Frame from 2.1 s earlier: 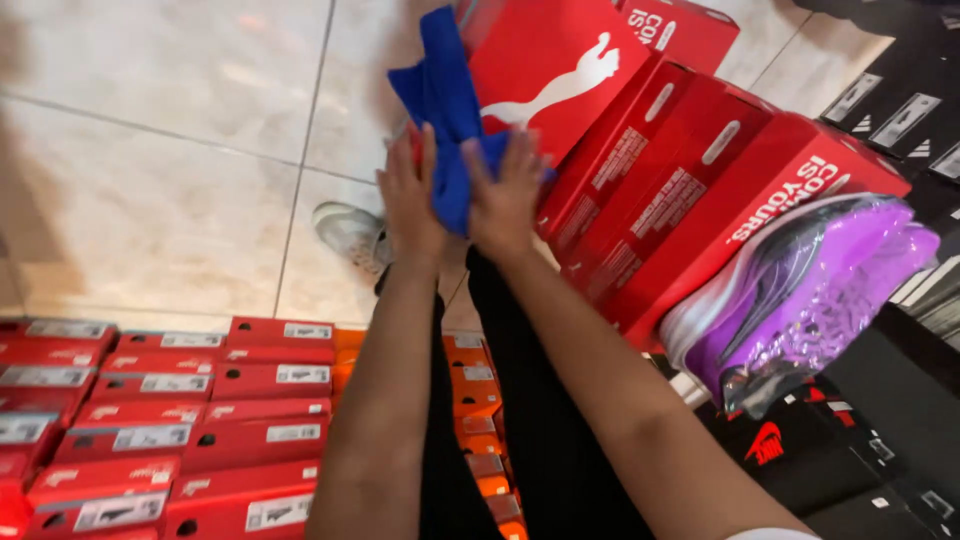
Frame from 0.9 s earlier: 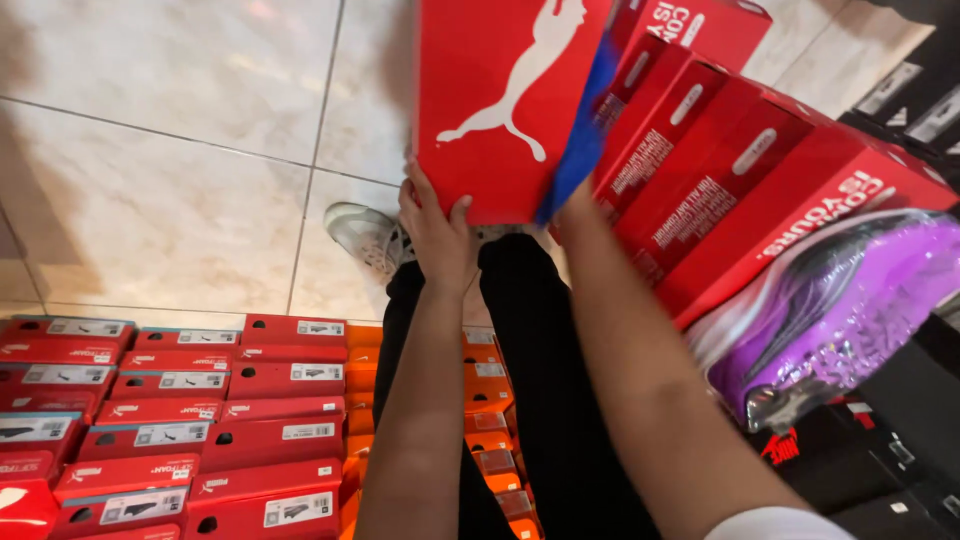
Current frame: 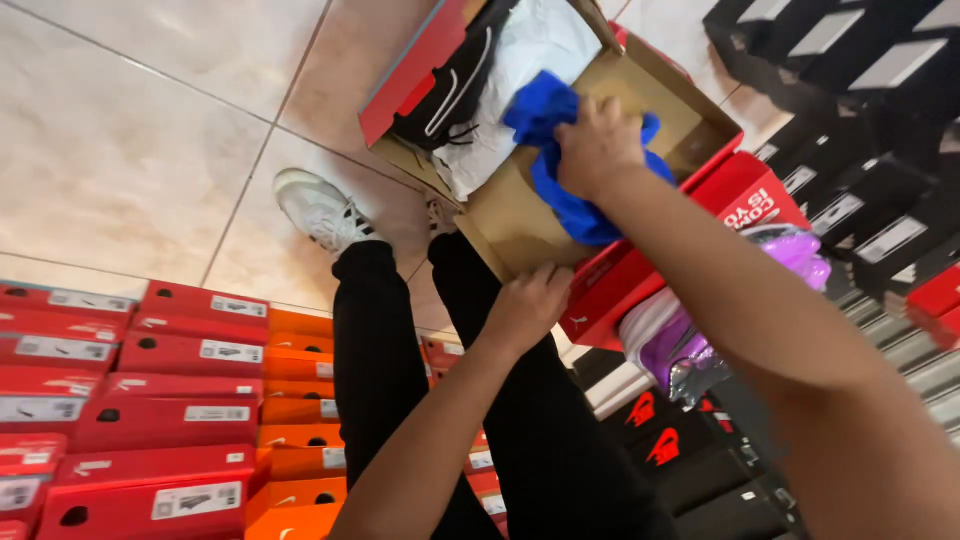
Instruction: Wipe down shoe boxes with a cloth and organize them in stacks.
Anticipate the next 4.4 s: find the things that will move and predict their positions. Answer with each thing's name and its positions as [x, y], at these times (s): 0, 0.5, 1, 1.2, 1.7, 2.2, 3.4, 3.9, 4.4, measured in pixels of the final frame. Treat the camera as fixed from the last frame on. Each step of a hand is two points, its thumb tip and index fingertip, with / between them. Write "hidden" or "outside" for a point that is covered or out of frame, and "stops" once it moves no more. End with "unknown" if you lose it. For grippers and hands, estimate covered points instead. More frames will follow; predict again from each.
blue cloth: [578, 158] [603, 120] [623, 106] [564, 207] [648, 30] [588, 62] outside outside outside
red Puma shoe box: [540, 135] [539, 128] [542, 109] [549, 110] [509, 38] [469, 51] outside outside outside
left hand: [562, 286]/[565, 270] [563, 279]/[570, 266] [567, 281]/[575, 272] [566, 279]/[572, 264] [449, 128]/[417, 86] [418, 110]/[363, 115] outside outside outside
right hand: [561, 153]/[566, 135] [586, 111]/[610, 92] [622, 119]/[613, 117] [587, 181]/[561, 188] [671, 22]/outside [589, 37]/[600, 12] outside outside outside

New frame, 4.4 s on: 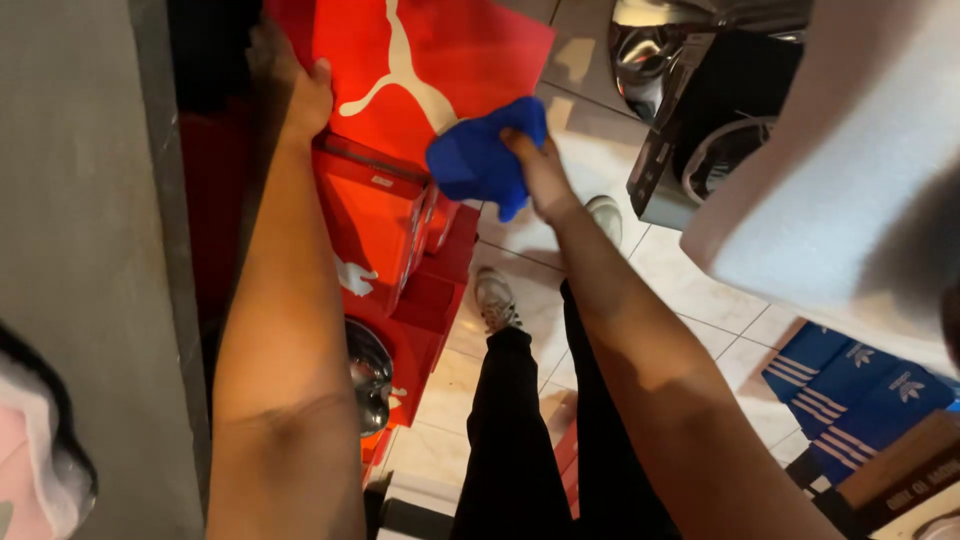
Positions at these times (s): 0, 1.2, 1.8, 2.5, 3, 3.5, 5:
blue cloth: [485, 158] [699, 419] [679, 422] [781, 409] [818, 414] [823, 330] [708, 353]
red Puma shoe box: [413, 75] [597, 147] hidden hidden hidden hidden hidden
red Puma shoe box: [741, 468] [741, 468] [717, 420] [798, 406] [813, 407] [807, 402] [814, 389]
left hand: [325, 58]/[288, 15] [637, 277]/[669, 252] [685, 422]/[696, 404] [769, 373]/[799, 369] [789, 380]/[809, 370] [785, 372]/[804, 361] [783, 357]/[806, 350]
right hand: [516, 135]/[509, 128] [733, 421]/[738, 411] [696, 431]/[690, 448] [764, 403]/[807, 399] [791, 405]/[819, 406] [823, 333]/[840, 320] [736, 353]/[725, 338]

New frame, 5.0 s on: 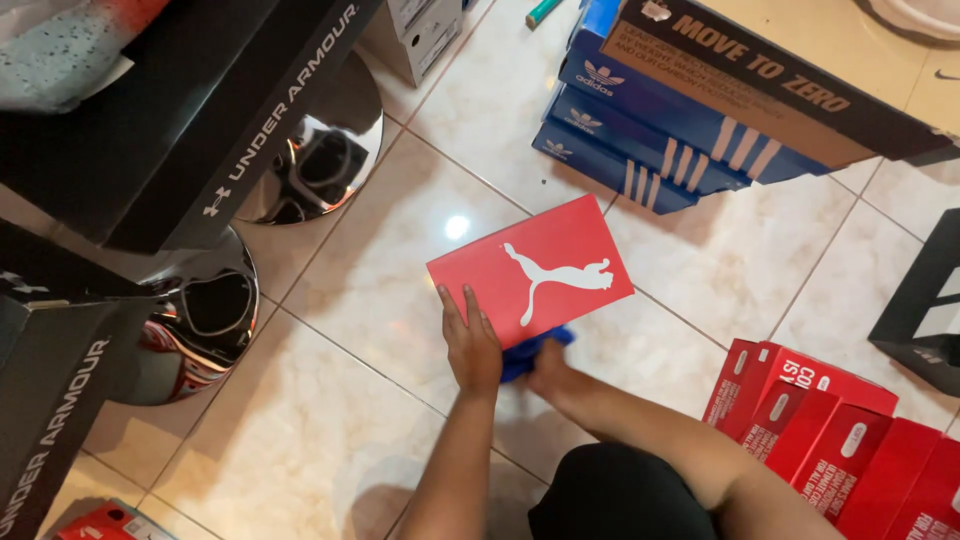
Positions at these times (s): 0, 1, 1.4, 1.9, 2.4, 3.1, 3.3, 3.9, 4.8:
blue cloth: [528, 354] [479, 350] [466, 342] [420, 333] [483, 284] [577, 312] [630, 306] [568, 389] [546, 411]
red Puma shoe box: [531, 274] [535, 283] [535, 290] [525, 285] [573, 288] [575, 313] [570, 316] [595, 321] [594, 329]
left hand: [480, 313]/[468, 285] [445, 329]/[442, 325] [436, 306]/[438, 301] [419, 297]/[423, 295] [494, 263]/[486, 245] [620, 317]/[624, 301] [645, 322]/[672, 287] [607, 404]/[609, 393] [579, 402]/[581, 401]
right hand: [526, 321]/[515, 324] [552, 270]/[570, 231] [550, 272]/[570, 231] [570, 231]/[610, 209] [724, 249]/[681, 250] [713, 261]/[677, 261] [713, 263]/[679, 262] [734, 263]/[702, 264] [725, 261]/[698, 268]

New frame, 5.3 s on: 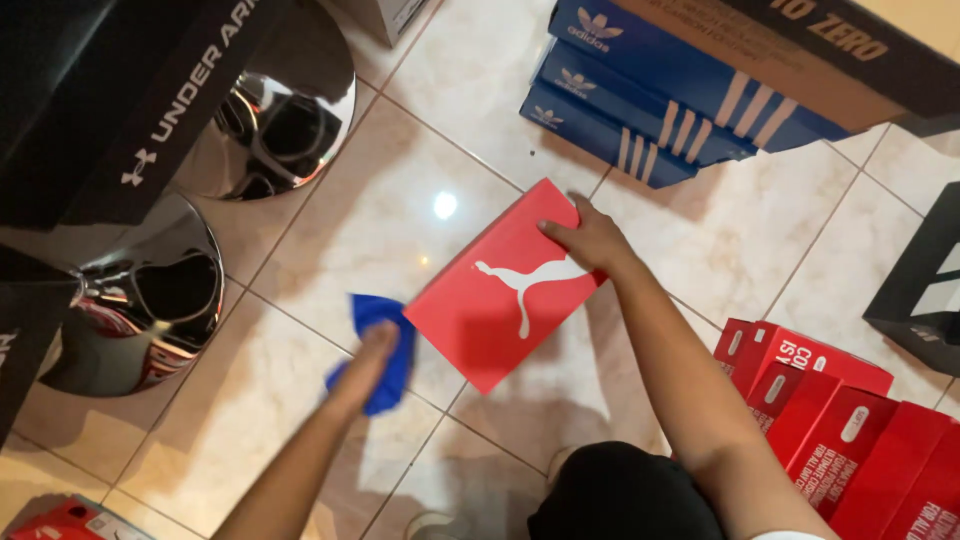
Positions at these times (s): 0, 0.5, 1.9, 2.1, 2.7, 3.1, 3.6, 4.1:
blue cloth: [378, 353] [371, 374] outside outside outside outside outside outside
red Puma shoe box: [507, 285] [477, 290] outside outside outside outside outside outside
left hand: [403, 321]/[390, 324] [411, 331]/[392, 333] outside outside outside outside outside outside
right hand: [539, 231]/[564, 201] [544, 260]/[550, 241] outside outside outside outside outside outside

